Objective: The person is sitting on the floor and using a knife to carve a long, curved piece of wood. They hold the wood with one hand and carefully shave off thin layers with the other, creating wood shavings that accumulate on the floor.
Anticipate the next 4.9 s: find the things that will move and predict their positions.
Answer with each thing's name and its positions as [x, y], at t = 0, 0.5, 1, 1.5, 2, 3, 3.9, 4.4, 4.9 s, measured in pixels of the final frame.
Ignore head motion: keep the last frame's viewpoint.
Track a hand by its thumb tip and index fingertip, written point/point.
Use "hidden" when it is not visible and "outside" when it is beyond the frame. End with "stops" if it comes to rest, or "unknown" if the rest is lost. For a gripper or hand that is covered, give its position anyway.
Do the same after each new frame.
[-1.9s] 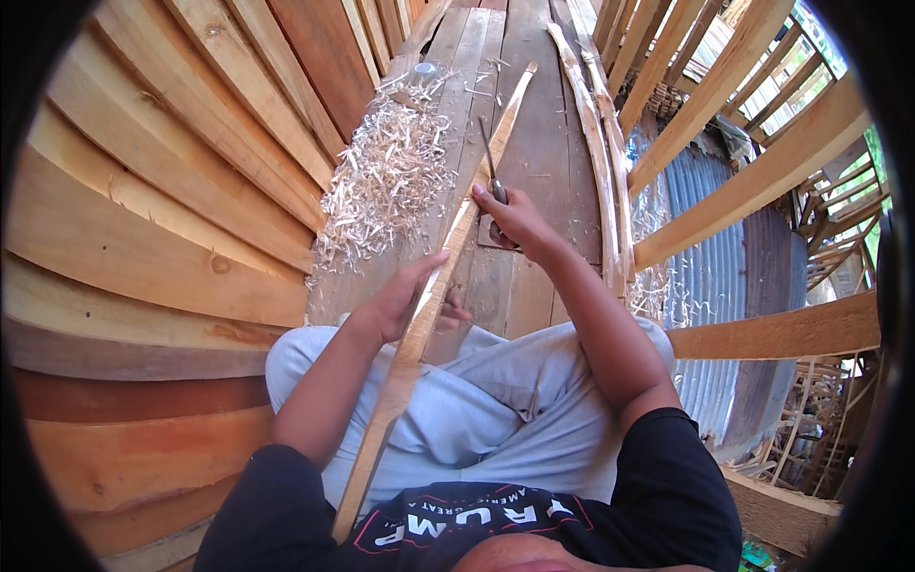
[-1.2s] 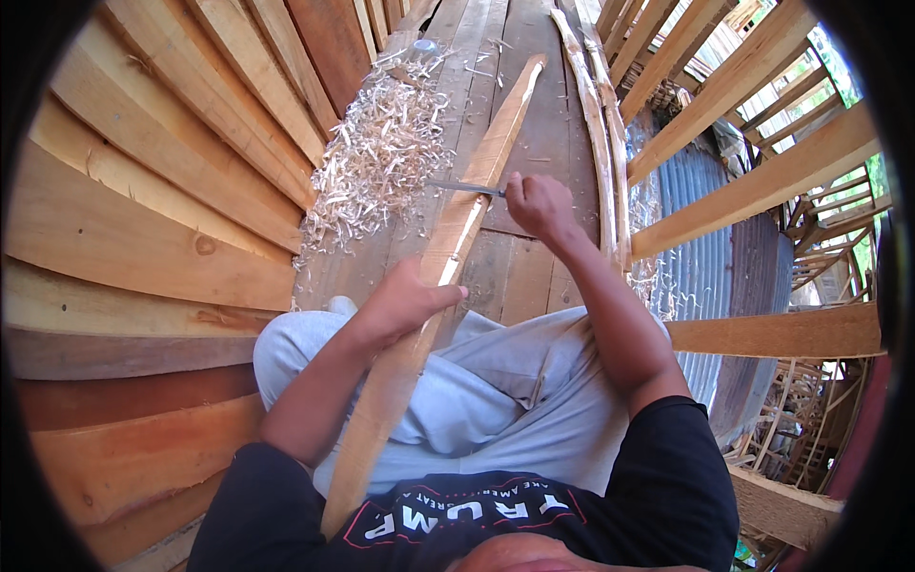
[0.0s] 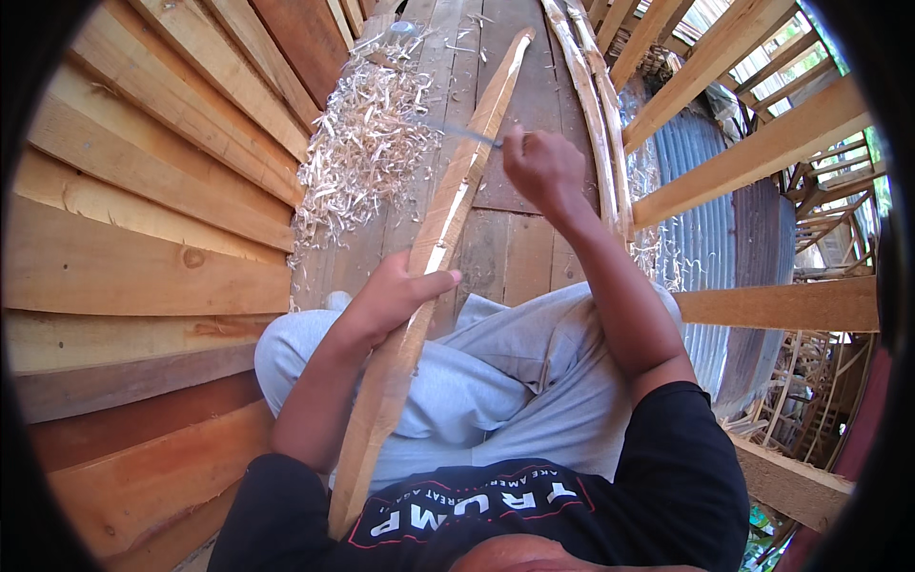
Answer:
long tapered wooden stave: [426, 263] [425, 253] [431, 252] [433, 259] [438, 261] [443, 256] [429, 259] stops
carving knife with dark handle: [482, 139] [471, 143] [476, 147] [479, 159] [533, 106] [497, 140] [487, 141] stops
left hand: [459, 276]/[449, 271] [454, 264]/[441, 266] [460, 268]/[449, 265] [462, 278]/[454, 276] [471, 299]/[462, 284] [468, 269]/[458, 280] [460, 274]/[453, 269] stops
right hand: [511, 132]/[527, 166] [505, 132]/[518, 159] [515, 136]/[524, 157] [520, 145]/[535, 171] [554, 102]/[572, 129] [529, 127]/[542, 148] [509, 127]/[535, 154] [504, 145]/[526, 168] [509, 146]/[522, 162]

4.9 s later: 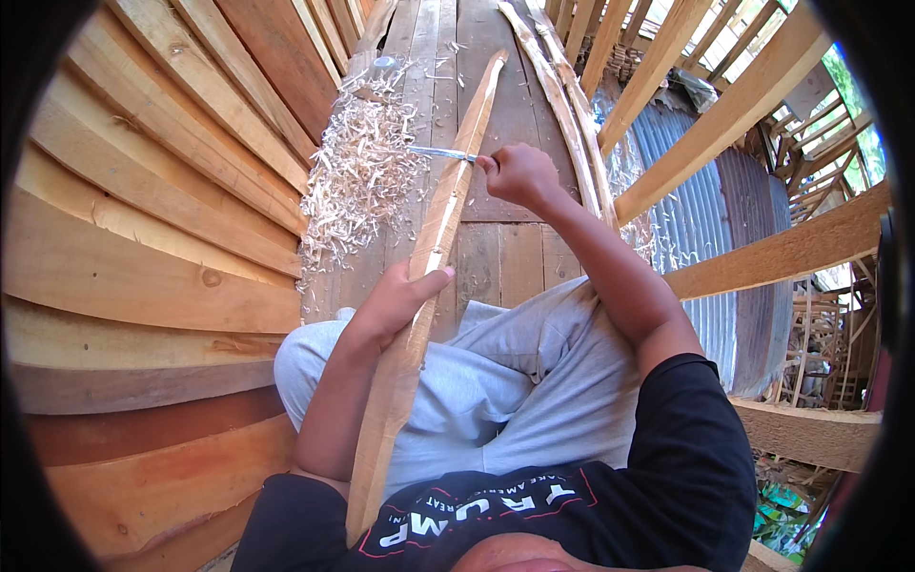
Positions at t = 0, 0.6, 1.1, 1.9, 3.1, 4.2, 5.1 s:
carving knife with dark handle: [463, 156] [458, 154] [461, 150] [485, 131] [538, 115] [464, 175] [477, 153]
right hand: [487, 162]/[501, 175] [479, 159]/[497, 169] [482, 155]/[492, 175] [500, 133]/[494, 158] [541, 97]/[537, 132] [480, 161]/[496, 187] [496, 145]/[514, 169]

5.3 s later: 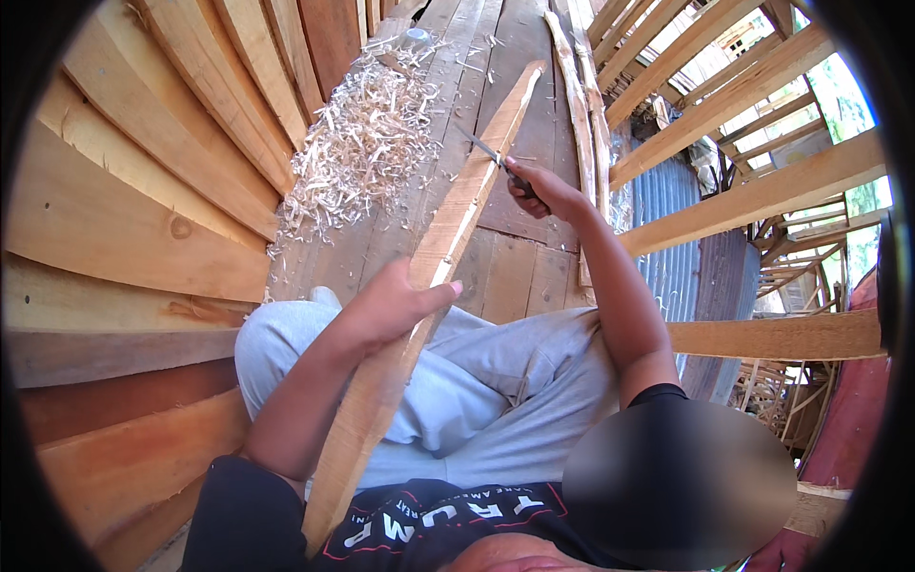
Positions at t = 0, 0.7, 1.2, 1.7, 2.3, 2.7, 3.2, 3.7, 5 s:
long tapered wooden stave: [427, 273] [438, 264] [495, 278] [506, 293] [463, 271] [441, 273] [442, 267] [441, 271] [435, 304]
carving knife with dark handle: [502, 164] [496, 151] [563, 142] [587, 131] [537, 145] [511, 142] [597, 174] [502, 140] [499, 204]
left hand: [460, 288]/[447, 284] [468, 283]/[451, 281] [525, 316]/[498, 296] [546, 335]/[514, 302] [498, 294]/[476, 280] [480, 292]/[462, 284] [480, 287]/[458, 284] [464, 256]/[461, 272] [447, 229]/[470, 271]
right hand: [510, 155]/[534, 186] [509, 159]/[525, 178] [572, 157]/[568, 173] [585, 146]/[577, 150] [552, 155]/[541, 176] [519, 147]/[529, 190] [606, 163]/[587, 182] [516, 161]/[520, 162] [517, 204]/[524, 239]

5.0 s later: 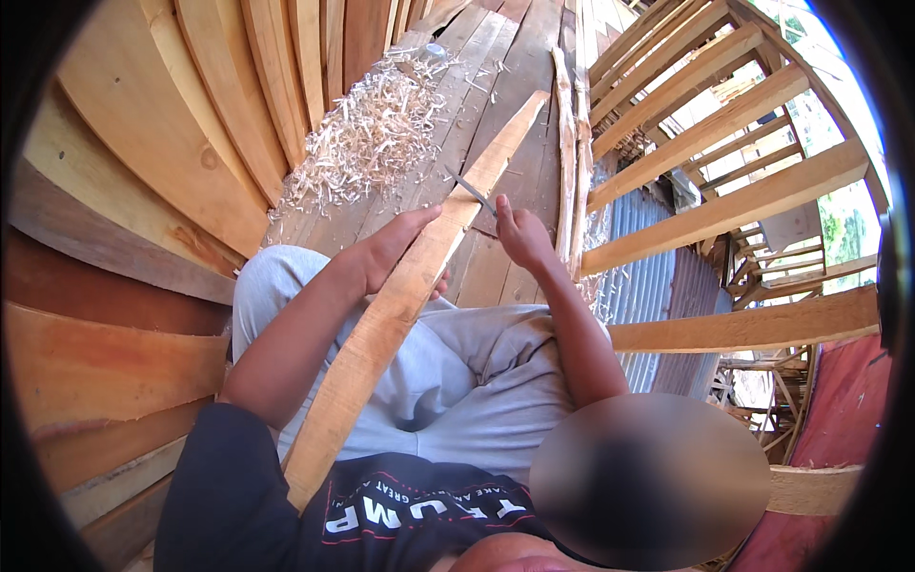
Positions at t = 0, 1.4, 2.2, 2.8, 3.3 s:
carving knife with dark handle: [482, 199] [472, 188] [522, 170] [511, 172] [482, 179]
right hand: [499, 199]/[501, 234] [498, 193]/[501, 221] [524, 166]/[523, 191] [519, 183]/[507, 201] [498, 184]/[487, 209]

